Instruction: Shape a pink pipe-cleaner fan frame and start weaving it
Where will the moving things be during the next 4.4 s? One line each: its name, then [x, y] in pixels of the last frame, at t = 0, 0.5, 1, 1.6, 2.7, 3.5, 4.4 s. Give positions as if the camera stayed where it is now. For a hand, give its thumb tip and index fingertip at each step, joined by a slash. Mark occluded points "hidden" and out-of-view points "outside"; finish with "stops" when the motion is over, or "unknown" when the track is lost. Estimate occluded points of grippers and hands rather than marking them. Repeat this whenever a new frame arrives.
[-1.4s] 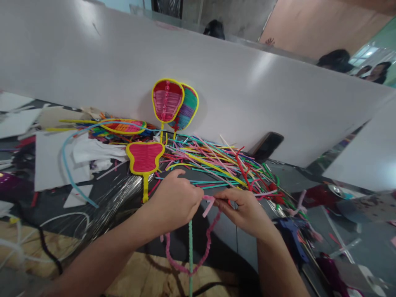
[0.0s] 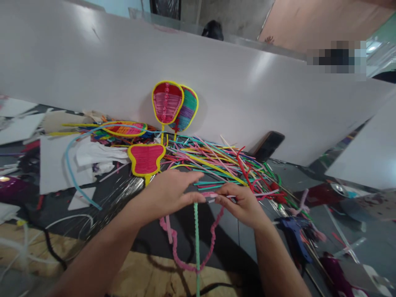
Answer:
pink pipe-cleaner fan frame with green stem: [196, 230] [203, 217] [189, 232] [197, 235] [200, 233] [197, 234] [194, 234]
light pink pipe cleaner: [241, 196] [255, 195] [255, 203] [255, 211] [255, 201] [252, 196] [245, 197]
left hand: [204, 195]/[202, 179] [186, 191]/[194, 186] [194, 220]/[199, 228] [200, 238]/[197, 241] [210, 223]/[205, 222] [206, 205]/[216, 209] [206, 202]/[213, 207]
right hand: [216, 196]/[215, 200] [228, 187]/[223, 187] [223, 203]/[218, 184] [240, 220]/[236, 211] [221, 208]/[215, 204] [214, 214]/[213, 210] [213, 214]/[209, 213]

